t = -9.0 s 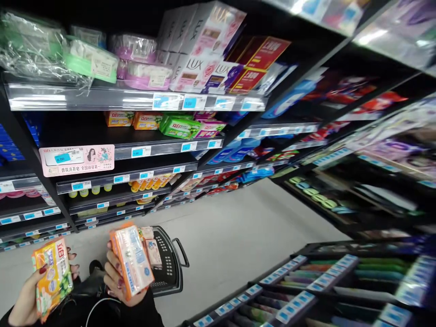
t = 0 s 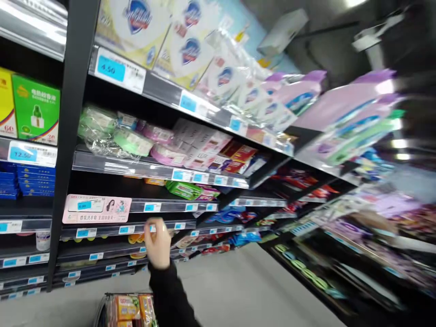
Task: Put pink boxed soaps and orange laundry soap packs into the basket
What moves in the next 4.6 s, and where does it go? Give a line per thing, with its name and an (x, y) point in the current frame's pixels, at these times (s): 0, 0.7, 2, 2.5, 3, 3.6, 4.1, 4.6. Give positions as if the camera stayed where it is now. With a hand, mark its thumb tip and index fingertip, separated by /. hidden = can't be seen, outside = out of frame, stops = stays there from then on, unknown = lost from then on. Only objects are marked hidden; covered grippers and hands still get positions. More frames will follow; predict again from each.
orange laundry soap pack: hidden hidden (126, 186) (126, 187) (112, 289) outside outside outside

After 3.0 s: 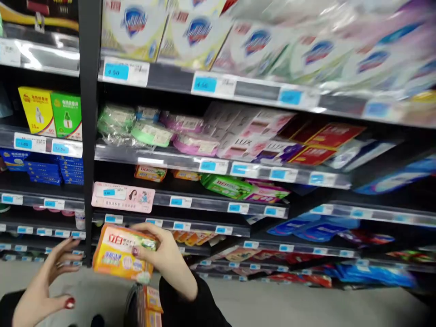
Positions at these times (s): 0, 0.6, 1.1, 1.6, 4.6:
orange laundry soap pack: (125, 253) (105, 294) (99, 278) (96, 300) (61, 297)
left hand: (71, 297)/(70, 244) (90, 314)/(89, 262) (88, 266)/(89, 262) (78, 323)/(92, 264) (48, 279)/(74, 266)
right hand: (129, 251)/(129, 234) (122, 326)/(125, 260) (118, 274)/(113, 265) outside/(112, 264) (151, 210)/(150, 208)

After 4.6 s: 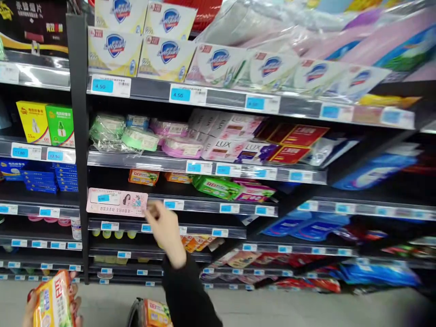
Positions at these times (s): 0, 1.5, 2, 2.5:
orange laundry soap pack: (54, 302) outside outside hidden
orange laundry soap pack: (144, 177) (132, 294) (99, 288) (86, 292)
left hand: (41, 284)/(67, 270) (12, 299)/(57, 279) (31, 312)/(48, 290) unknown
right hand: (142, 211)/(142, 209) (123, 256)/(112, 265) (115, 261)/(114, 266) (84, 325)/(92, 267)

